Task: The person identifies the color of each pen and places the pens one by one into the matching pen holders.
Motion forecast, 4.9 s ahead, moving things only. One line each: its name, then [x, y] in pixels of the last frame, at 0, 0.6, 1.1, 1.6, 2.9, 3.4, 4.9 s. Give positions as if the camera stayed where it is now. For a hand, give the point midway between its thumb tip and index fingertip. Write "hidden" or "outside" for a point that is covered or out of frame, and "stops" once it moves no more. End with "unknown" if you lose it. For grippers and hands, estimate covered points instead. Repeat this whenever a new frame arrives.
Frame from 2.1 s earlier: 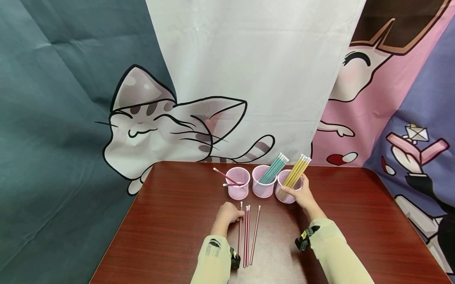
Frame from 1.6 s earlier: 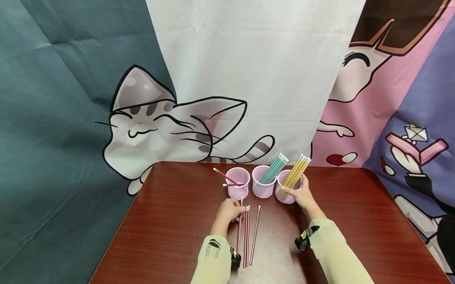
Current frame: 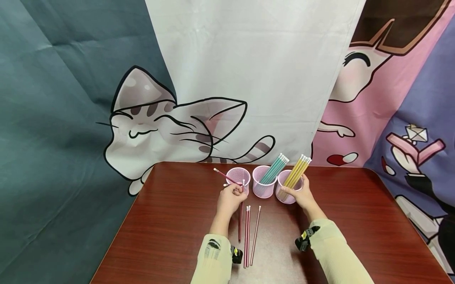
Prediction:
red pencil: [241, 211] [240, 193] [227, 180] [221, 178] [232, 183] [229, 178] hidden
left hand: [244, 195] [235, 183] [216, 177] [211, 177] [226, 185] [228, 196] [241, 228]

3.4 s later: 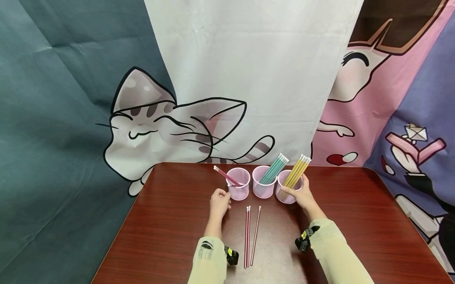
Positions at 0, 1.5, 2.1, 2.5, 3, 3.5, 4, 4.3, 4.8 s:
red pencil: [246, 237] [242, 236] [241, 234] [242, 229] [242, 218] [239, 204] [235, 187] [233, 182] [229, 178]
left hand: [228, 197] [241, 228] [241, 227] [243, 221] [243, 209] [239, 196] [232, 183] [229, 179] [223, 175]

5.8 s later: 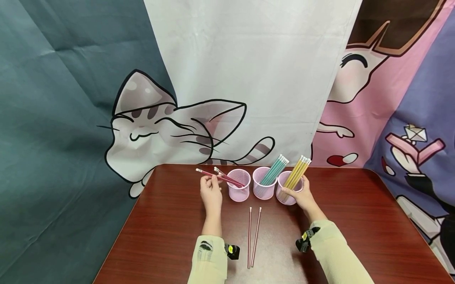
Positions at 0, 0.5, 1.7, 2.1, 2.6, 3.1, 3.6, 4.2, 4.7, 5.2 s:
red pencil: [220, 177] [224, 181] [229, 181] hidden hidden hidden hidden hidden hidden hidden
red pencil: [250, 237] [250, 237] [250, 237] [250, 237] [250, 237] [249, 237] [248, 236] [249, 229] [250, 221] [249, 211]
left hand: [213, 176] [219, 181] [227, 186] [246, 215] [250, 226] [248, 225] [247, 224] [250, 219] [249, 210] [248, 202]

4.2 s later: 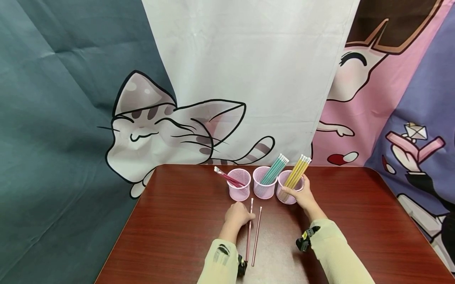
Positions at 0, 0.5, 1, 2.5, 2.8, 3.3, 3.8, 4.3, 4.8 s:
red pencil: [250, 229] [250, 220] [249, 210] [240, 182] [236, 176] [231, 179] [230, 179] [231, 181] hidden
left hand: [250, 219] [249, 210] [249, 201] [239, 179] [232, 174] [227, 178] [228, 180] [227, 183] [228, 190]

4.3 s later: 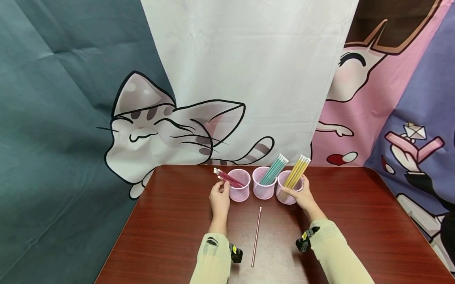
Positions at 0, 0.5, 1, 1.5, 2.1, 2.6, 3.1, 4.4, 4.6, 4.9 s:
red pencil: [257, 237] [257, 237] [257, 237] [257, 236] [255, 236] [256, 223] [256, 216] [249, 186] [246, 181] [241, 177]
left hand: [226, 183] [228, 190] [258, 227] [256, 228] [255, 228] [258, 219] [258, 210] [248, 182] [244, 179] [239, 173]

